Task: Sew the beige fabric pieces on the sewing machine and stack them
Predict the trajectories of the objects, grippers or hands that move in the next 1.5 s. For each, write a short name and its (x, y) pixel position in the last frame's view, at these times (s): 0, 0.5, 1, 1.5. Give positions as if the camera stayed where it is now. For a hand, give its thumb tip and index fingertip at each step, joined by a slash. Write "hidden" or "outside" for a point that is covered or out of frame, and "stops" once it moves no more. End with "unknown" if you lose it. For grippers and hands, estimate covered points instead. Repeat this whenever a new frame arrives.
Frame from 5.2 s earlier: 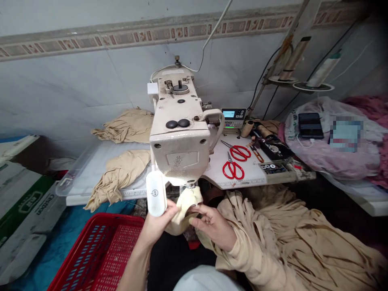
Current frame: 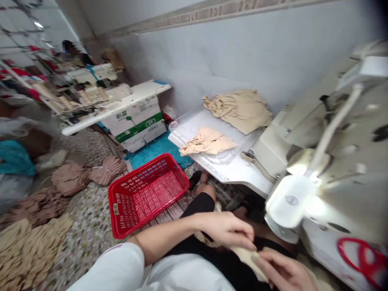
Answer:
beige fabric piece with elastic band: (247, 259) (266, 256) (271, 245) (282, 240)
left hand: (255, 260)/(248, 252) (263, 240)/(267, 244) (270, 224)/(264, 228) (280, 214)/(266, 211)
right hand: (251, 260)/(255, 272) (285, 258)/(280, 268) (300, 244)/(291, 250) (312, 236)/(304, 245)

